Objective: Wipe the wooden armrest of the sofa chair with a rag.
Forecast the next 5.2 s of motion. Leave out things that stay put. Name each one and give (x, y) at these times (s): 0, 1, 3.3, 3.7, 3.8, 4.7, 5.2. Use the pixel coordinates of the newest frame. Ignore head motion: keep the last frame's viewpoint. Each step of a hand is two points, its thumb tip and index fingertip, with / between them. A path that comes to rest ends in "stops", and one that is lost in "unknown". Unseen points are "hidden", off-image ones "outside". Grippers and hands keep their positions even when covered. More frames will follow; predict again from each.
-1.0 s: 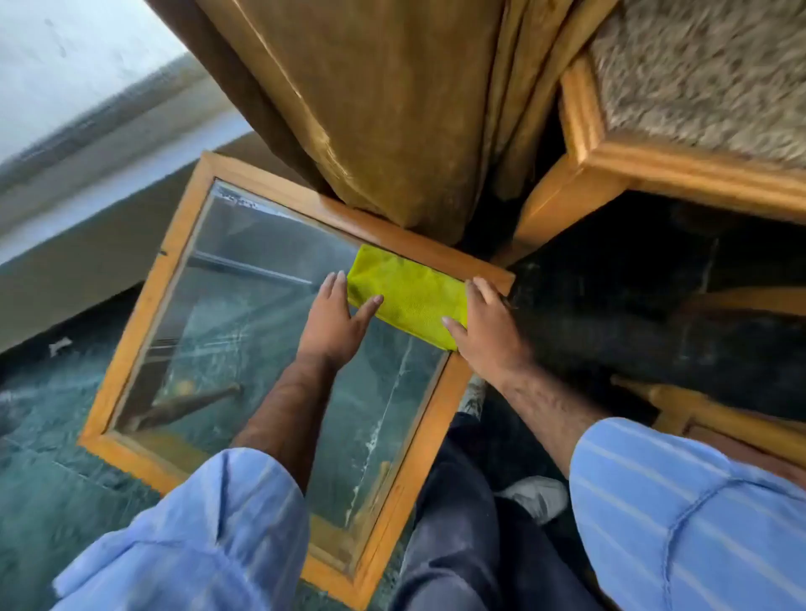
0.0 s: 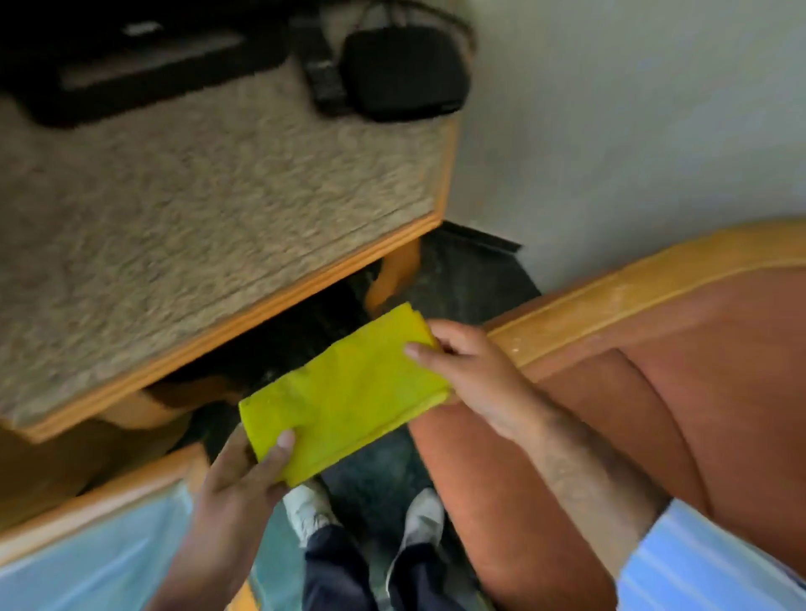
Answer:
folded yellow rag: (345, 393) (543, 331) (782, 385) outside outside outside outside
left hand: (288, 445)/(296, 410) (517, 371)/(525, 311) unknown
right hand: (405, 354)/(396, 347) (646, 254)/(665, 231) (755, 477)/(741, 472) outside outside outside outside

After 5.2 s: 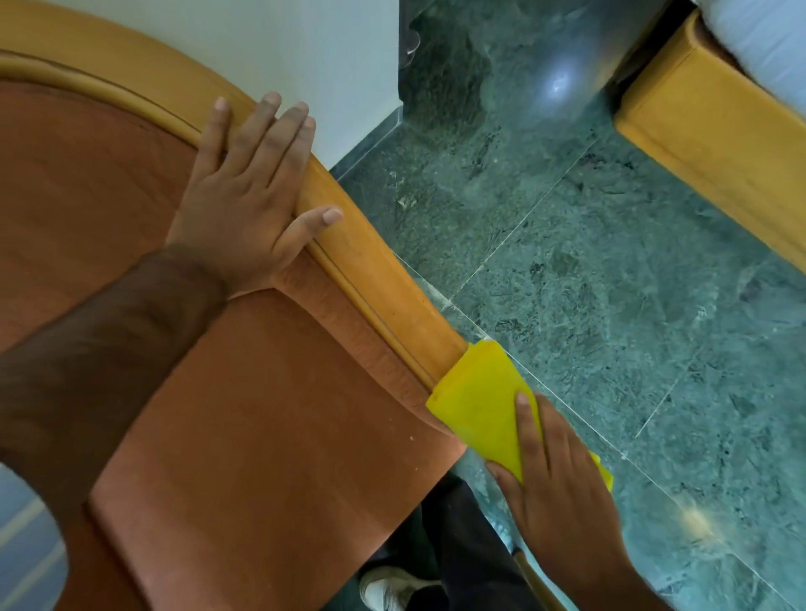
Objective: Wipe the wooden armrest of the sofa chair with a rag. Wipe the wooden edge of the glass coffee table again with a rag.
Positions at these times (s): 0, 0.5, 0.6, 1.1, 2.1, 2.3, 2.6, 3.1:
folded yellow rag: (514, 428) (374, 256) (379, 265) (305, 258) outside outside outside outside
left hand: (332, 202)/(298, 115) (344, 201)/(302, 134) (365, 198)/(318, 155) (185, 225)/(169, 231) outside outside outside outside
right hand: (493, 457)/(525, 397) (341, 291)/(387, 233) (360, 295)/(410, 234) (362, 266)/(385, 243) outside outside outside outside

